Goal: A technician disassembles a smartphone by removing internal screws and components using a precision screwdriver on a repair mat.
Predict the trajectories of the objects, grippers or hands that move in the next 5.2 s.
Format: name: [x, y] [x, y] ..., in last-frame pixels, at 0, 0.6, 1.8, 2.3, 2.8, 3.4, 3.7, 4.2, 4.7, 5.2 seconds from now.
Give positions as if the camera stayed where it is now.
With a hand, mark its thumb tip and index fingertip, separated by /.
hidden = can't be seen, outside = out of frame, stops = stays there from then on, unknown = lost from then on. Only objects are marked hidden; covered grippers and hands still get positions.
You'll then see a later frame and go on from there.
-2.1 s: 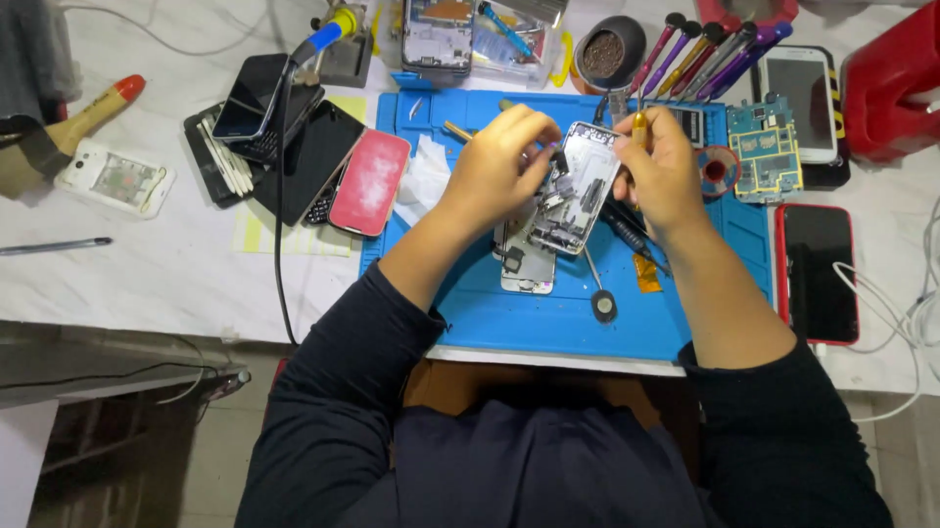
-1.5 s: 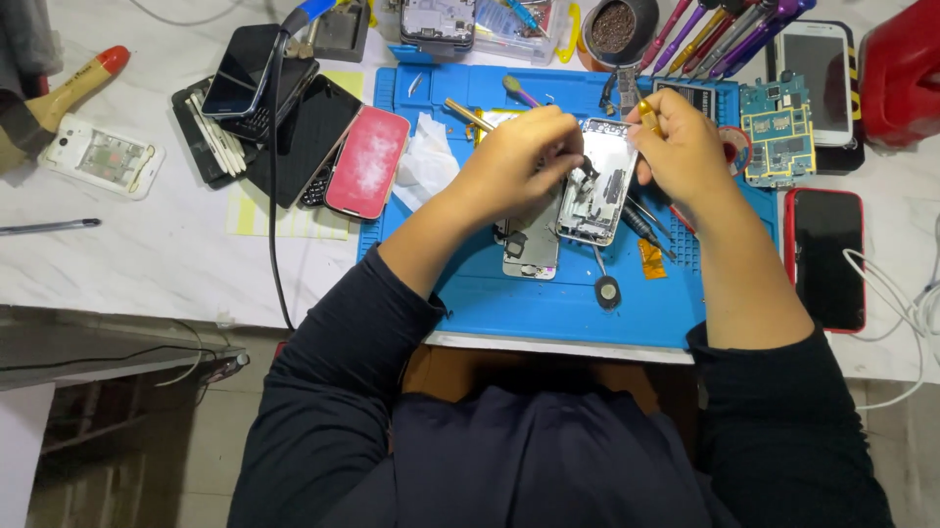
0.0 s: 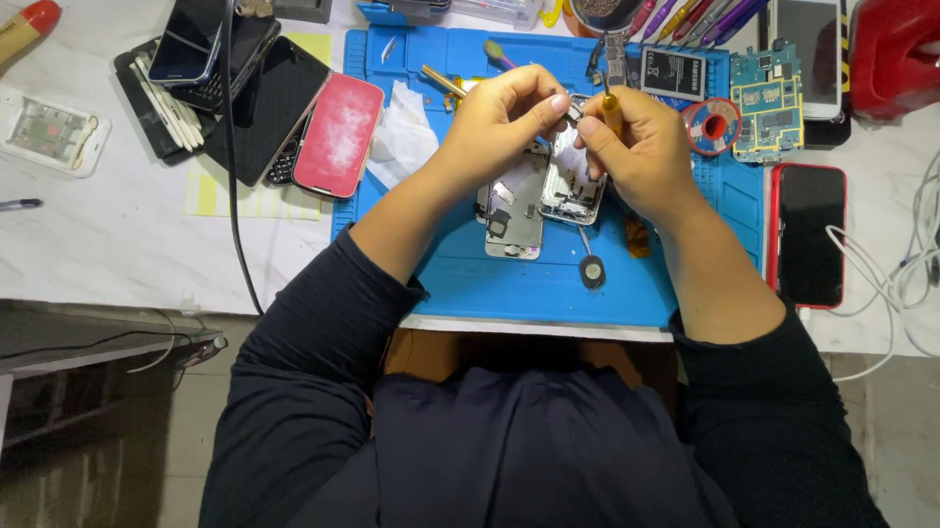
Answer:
small metal phone component: [576, 110] [582, 116] [586, 114] [582, 115] [582, 122] [589, 127] [586, 122] [584, 123] stops
left hand: [567, 101]/[558, 118] [573, 119]/[571, 120] [574, 117]/[575, 115] [570, 112]/[573, 114] [572, 120]/[568, 122] [585, 131]/[576, 129] [581, 127]/[571, 127] [582, 132]/[571, 134] [581, 131]/[569, 131] [575, 123]/[566, 126]
right hand: [581, 120]/[585, 133] [594, 119]/[587, 122] [596, 115]/[590, 112] [595, 116]/[589, 114] [596, 119]/[586, 118] [599, 124]/[589, 125] [597, 125]/[587, 123] [596, 129]/[589, 129] [596, 133]/[588, 130] [595, 123]/[585, 119]

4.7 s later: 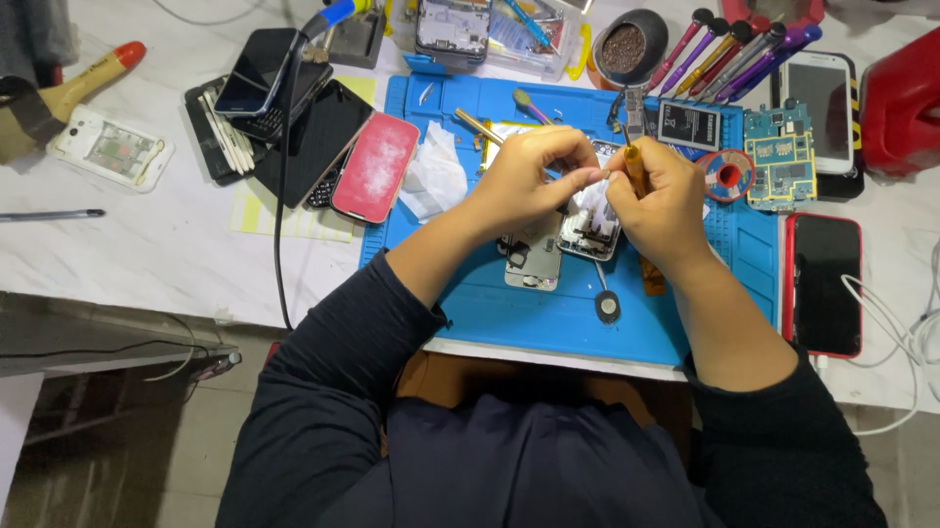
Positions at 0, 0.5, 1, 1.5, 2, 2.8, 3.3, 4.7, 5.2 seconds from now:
gold precision screwdriver: [634, 167] [631, 166] [635, 170] [631, 164] [647, 154] [660, 166] [651, 161] [649, 132] [648, 140]
left hand: [601, 174]/[591, 175] [596, 167]/[587, 170] [602, 172]/[591, 174] [598, 169]/[591, 169] [599, 152]/[583, 161] [608, 162]/[592, 168] [607, 157]/[587, 167] [581, 168]/[579, 161] [583, 161]/[578, 159]
right hand: [615, 177]/[607, 174] [615, 168]/[606, 164] [618, 176]/[609, 173] [612, 173]/[603, 168] [617, 161]/[612, 153] [624, 165]/[622, 167] [621, 165]/[617, 164] [626, 149]/[625, 142] [624, 153]/[624, 147]

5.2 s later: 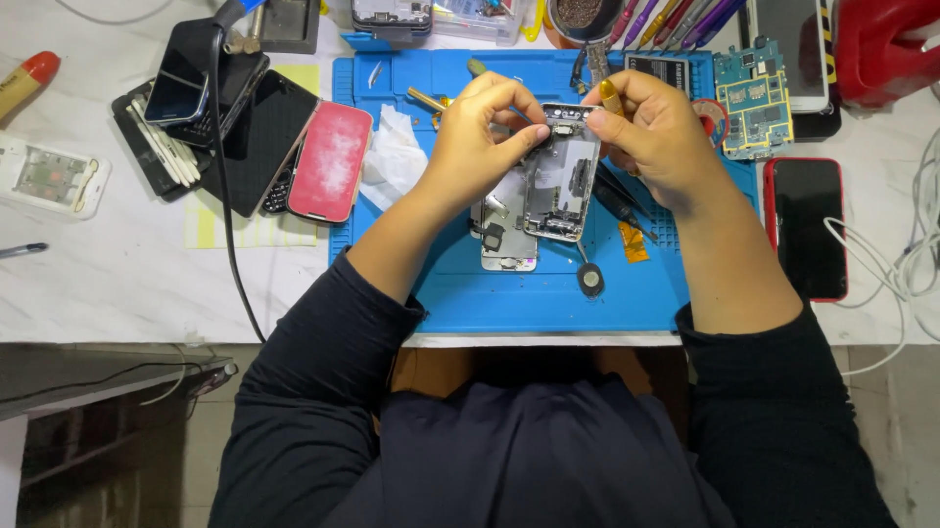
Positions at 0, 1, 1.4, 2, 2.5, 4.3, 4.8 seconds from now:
open silver phone housing: [564, 173] [559, 183] [562, 183] [552, 179] [467, 109] [441, 105] [427, 85]
gold precision screwdriver: [611, 100] [606, 114] [609, 111] [606, 110] [584, 98] [543, 163] [553, 158]
left hand: [545, 130]/[540, 129] [549, 125]/[530, 130] [562, 141]/[550, 126] [562, 124]/[550, 136] [440, 40]/[428, 61] [403, 44]/[392, 45] [393, 20]/[393, 16]
right hand: [588, 117]/[587, 110] [572, 137]/[583, 121] [574, 132]/[587, 120] [572, 130]/[582, 114] [588, 120]/[578, 78] [523, 173]/[534, 157] [530, 164]/[542, 148]

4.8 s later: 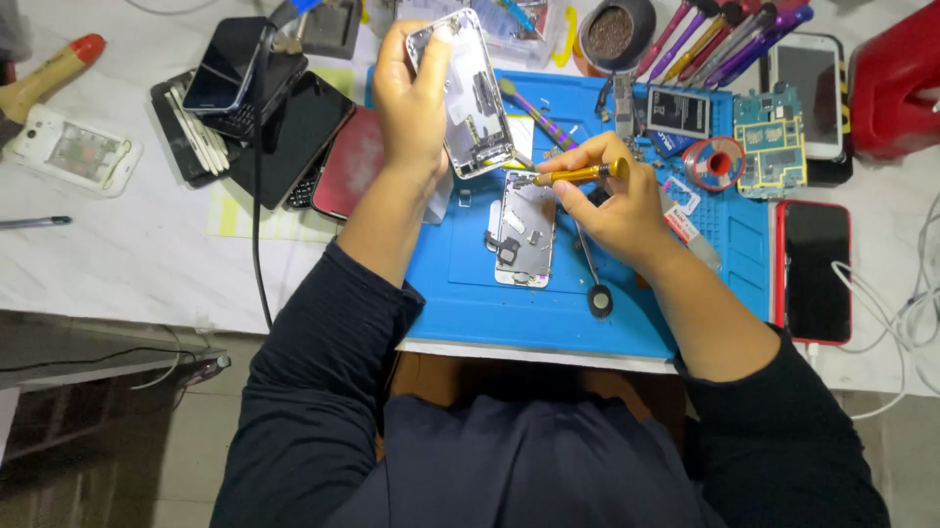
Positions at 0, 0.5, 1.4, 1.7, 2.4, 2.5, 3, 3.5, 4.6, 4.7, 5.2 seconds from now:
open silver phone housing: [464, 94] [493, 132] [541, 180] [543, 189] [550, 200] [550, 202] [546, 203] [546, 199] [556, 188] stops
gold precision screwdriver: [579, 175] [632, 141] [667, 119] [670, 117] [680, 118] [680, 119] [679, 122] [676, 123] [666, 128] [669, 128] [674, 122]
left hand: [438, 30]/[437, 26] [500, 68]/[495, 61] [553, 124]/[556, 117] [557, 135]/[564, 134] [577, 146]/[578, 142] [576, 146]/[578, 142] [573, 140]/[573, 140] [569, 137]/[573, 137] [567, 125]/[568, 123] [567, 124]/[568, 122] [569, 128]/[571, 130]
right hand: [556, 179]/[569, 165] [606, 146]/[629, 135] [643, 120]/[668, 107] [648, 120]/[671, 108] [658, 119]/[683, 107] [657, 119]/[683, 107] [654, 123]/[680, 109] [651, 121]/[676, 108] [634, 128]/[693, 109] [637, 129]/[702, 108] [648, 127]/[724, 98]

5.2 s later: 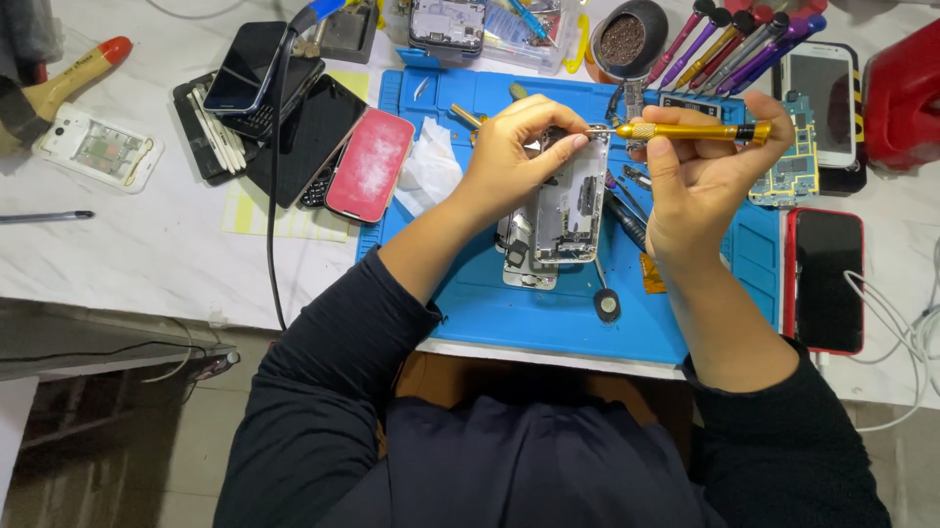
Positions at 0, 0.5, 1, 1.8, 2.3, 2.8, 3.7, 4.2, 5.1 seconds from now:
open silver phone housing: [568, 198] [567, 197] [569, 206] [565, 132] [508, 123] [503, 128] [512, 133] [529, 153] [535, 154]
gold precision screwdriver: [687, 132] [708, 127] [692, 147] [708, 156] [632, 155] [552, 209] [549, 212] [638, 153] [643, 145]
left hand: [583, 137]/[584, 139] [575, 141]/[589, 128] [587, 157]/[589, 121] [564, 114]/[570, 98] [498, 64]/[486, 53] [481, 68]/[473, 69] [498, 72]/[493, 70] [529, 98]/[532, 92] [537, 98]/[541, 95]
right hand: [661, 137]/[737, 109] [681, 133]/[762, 106] [658, 150]/[756, 117] [674, 156]/[773, 127] [606, 165]/[672, 113] [539, 221]/[561, 186] [537, 224]/[550, 191] [611, 168]/[667, 116] [618, 156]/[674, 107]

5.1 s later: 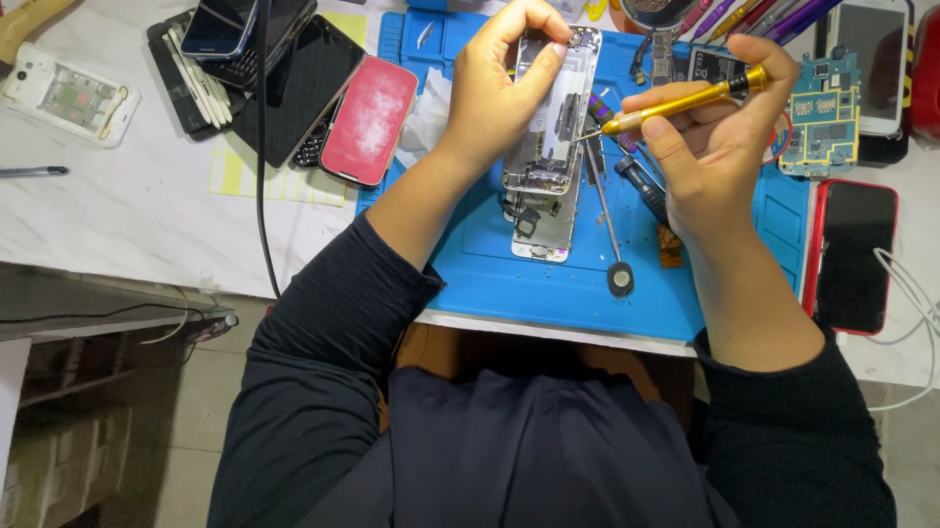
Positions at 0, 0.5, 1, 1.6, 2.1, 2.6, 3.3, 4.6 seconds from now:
gold precision screwdriver: [680, 103] [673, 106] [669, 107] [667, 107] [671, 109] [630, 151] [566, 182] [622, 130]
left hand: [558, 45]/[563, 42] [564, 50]/[564, 49] [565, 55]/[568, 53] [567, 57]/[570, 56] [574, 53]/[577, 56] [543, 30]/[536, 32] unknown
right hand: [649, 115]/[722, 57] [641, 117]/[714, 61] [637, 120]/[708, 61] [636, 121]/[710, 64] [635, 123]/[711, 65] [595, 167]/[647, 111] [545, 197]/[568, 163] [608, 141]/[655, 103]

